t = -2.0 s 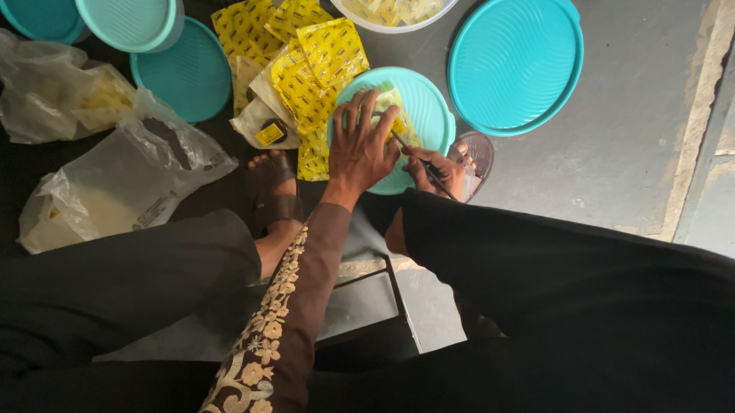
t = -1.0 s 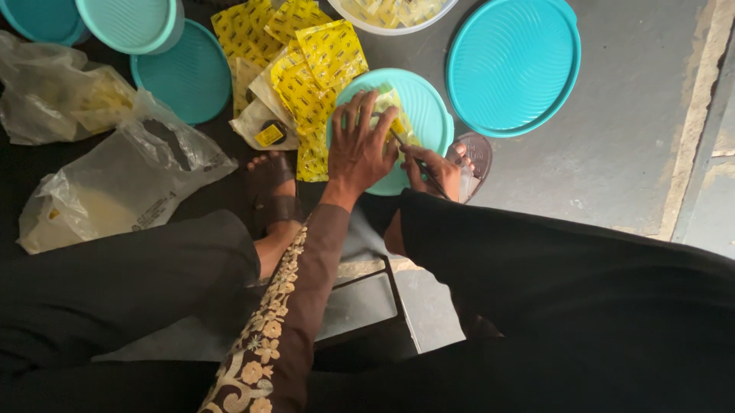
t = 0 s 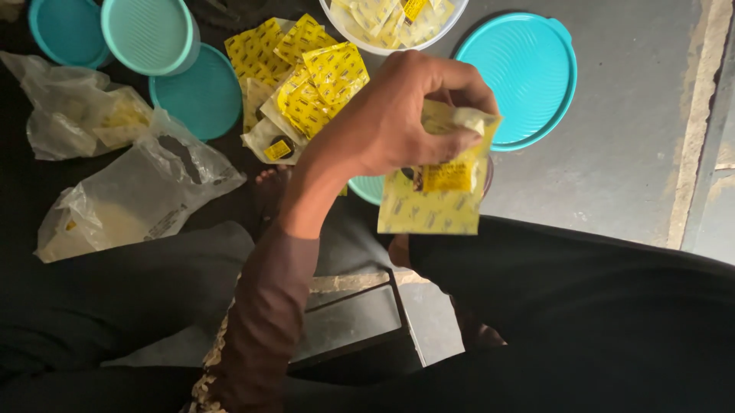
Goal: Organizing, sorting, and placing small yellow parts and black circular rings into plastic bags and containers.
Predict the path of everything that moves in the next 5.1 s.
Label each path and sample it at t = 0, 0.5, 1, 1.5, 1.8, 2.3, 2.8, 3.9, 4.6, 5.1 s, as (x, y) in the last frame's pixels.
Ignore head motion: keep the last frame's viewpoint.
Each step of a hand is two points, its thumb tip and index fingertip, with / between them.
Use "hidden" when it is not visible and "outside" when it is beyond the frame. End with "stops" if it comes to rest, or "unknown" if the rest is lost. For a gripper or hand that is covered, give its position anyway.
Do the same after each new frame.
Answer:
yellow packet with black ring: (436, 170) (435, 171) (371, 4) stops
yellow packet with black ring: (338, 71) (338, 71) (338, 71) (342, 69) (322, 54) (394, 143) (401, 106) (392, 125) stops
left hand: (473, 141)/(488, 116) (468, 142)/(483, 115) (320, 53)/(297, 40) (319, 74)/(307, 55) (337, 73)/(329, 67) (398, 159)/(396, 119) (388, 135)/(376, 118) (401, 152)/(393, 117) stops
right hand: (445, 168)/(443, 165) (443, 169)/(441, 170) (446, 162)/(443, 158) (447, 160)/(444, 157) (446, 162)/(443, 159) (445, 162)/(443, 158) (447, 164)/(443, 160) (424, 159)/(421, 155) stops

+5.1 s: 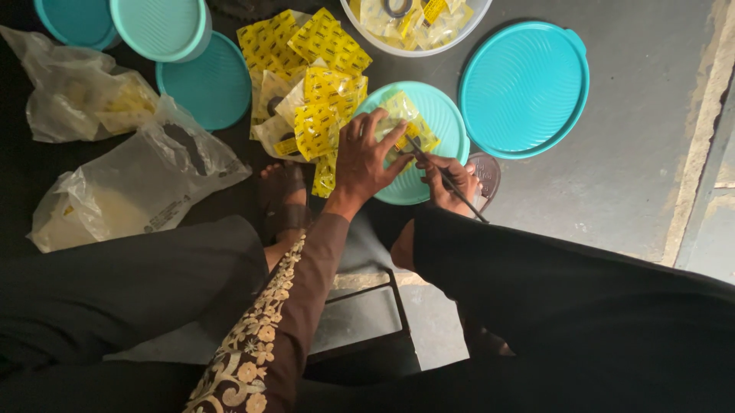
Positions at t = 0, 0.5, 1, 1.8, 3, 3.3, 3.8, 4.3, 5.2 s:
thin dark metal tool: (447, 179) (451, 182) (446, 180) (445, 181) (444, 180) (445, 186) (461, 175) stops
yellow packet with black ring: (403, 128) (404, 128) (403, 127) (403, 131) (404, 130) (404, 136) (404, 127) (407, 10) (407, 10)
yellow packet with black ring: (318, 130) (318, 130) (318, 130) (318, 130) (318, 130) (318, 130) (318, 130) (318, 130) (412, 168)
left hand: (411, 156)/(404, 121) (410, 156)/(404, 122) (412, 158)/(404, 123) (412, 156)/(403, 123) (413, 159)/(403, 126) (413, 159)/(404, 124) (416, 146)/(403, 119) (361, 70)/(334, 45) (410, 171)/(418, 122)
right hand: (428, 161)/(427, 155) (431, 162)/(429, 157) (428, 161)/(426, 157) (428, 163)/(426, 158) (427, 165)/(425, 160) (427, 164)/(426, 160) (456, 161)/(452, 156) stops

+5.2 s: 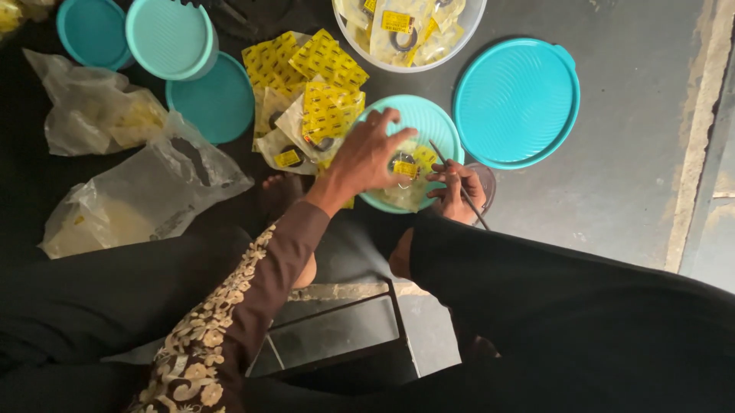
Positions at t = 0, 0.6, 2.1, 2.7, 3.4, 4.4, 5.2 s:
thin dark metal tool: (459, 186) (460, 185) (447, 191) stops
yellow packet with black ring: (405, 176) (396, 147) (405, 141) stops
left hand: (405, 179)/(411, 132) (392, 169)/(393, 131) (408, 170)/(406, 132) stops
right hand: (452, 169)/(447, 166) (457, 168)/(450, 165) (425, 171)/(423, 169) stops

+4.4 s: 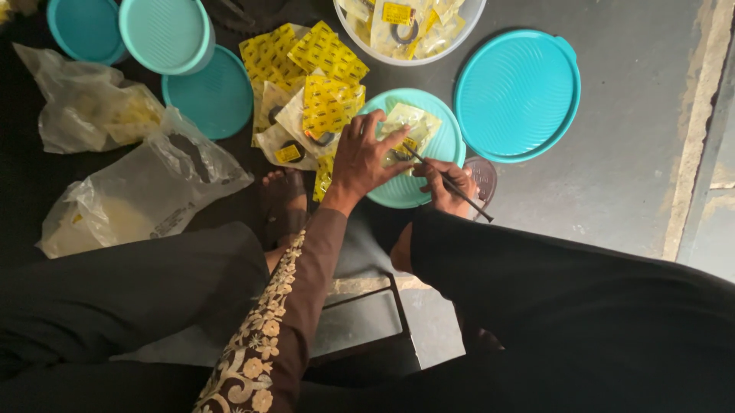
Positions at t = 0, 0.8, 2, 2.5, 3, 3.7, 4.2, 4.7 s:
thin dark metal tool: (448, 182) (448, 184) (452, 181) (450, 183) (450, 180) (453, 180) (452, 179) (466, 176)
right hand: (429, 168)/(425, 162) (430, 167)/(426, 163) (433, 166)/(426, 165) (433, 167)/(426, 163) (433, 165)/(425, 163) (437, 167)/(428, 160) (435, 166)/(426, 161) (457, 161)/(447, 156)

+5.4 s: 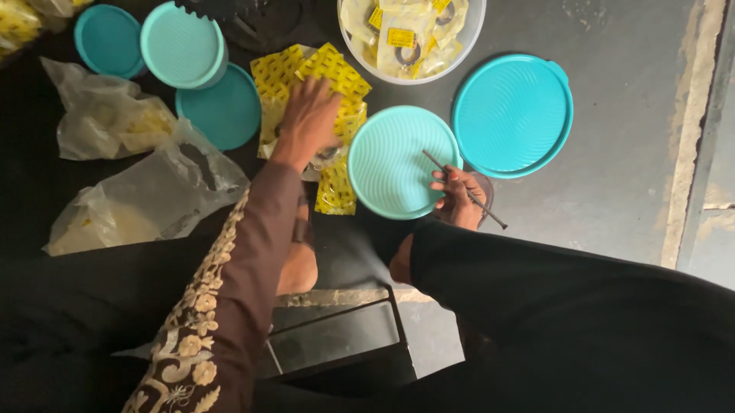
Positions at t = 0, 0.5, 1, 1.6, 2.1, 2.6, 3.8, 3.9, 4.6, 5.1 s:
thin dark metal tool: (464, 189) (464, 188) (462, 187) (463, 189) (453, 190) (443, 188) stops
yellow packet with black ring: (336, 124) (369, 96) (390, 139) (396, 144) (393, 148) stops
left hand: (341, 129)/(340, 85) (363, 119)/(367, 108) (390, 160)/(394, 128) (401, 156)/(385, 119) (402, 172)/(396, 137) stops
right hand: (456, 174)/(448, 168) (457, 172)/(449, 167) (453, 175)/(446, 169) (454, 175)/(447, 169) (441, 176)/(435, 170) (422, 174)/(419, 169) stops

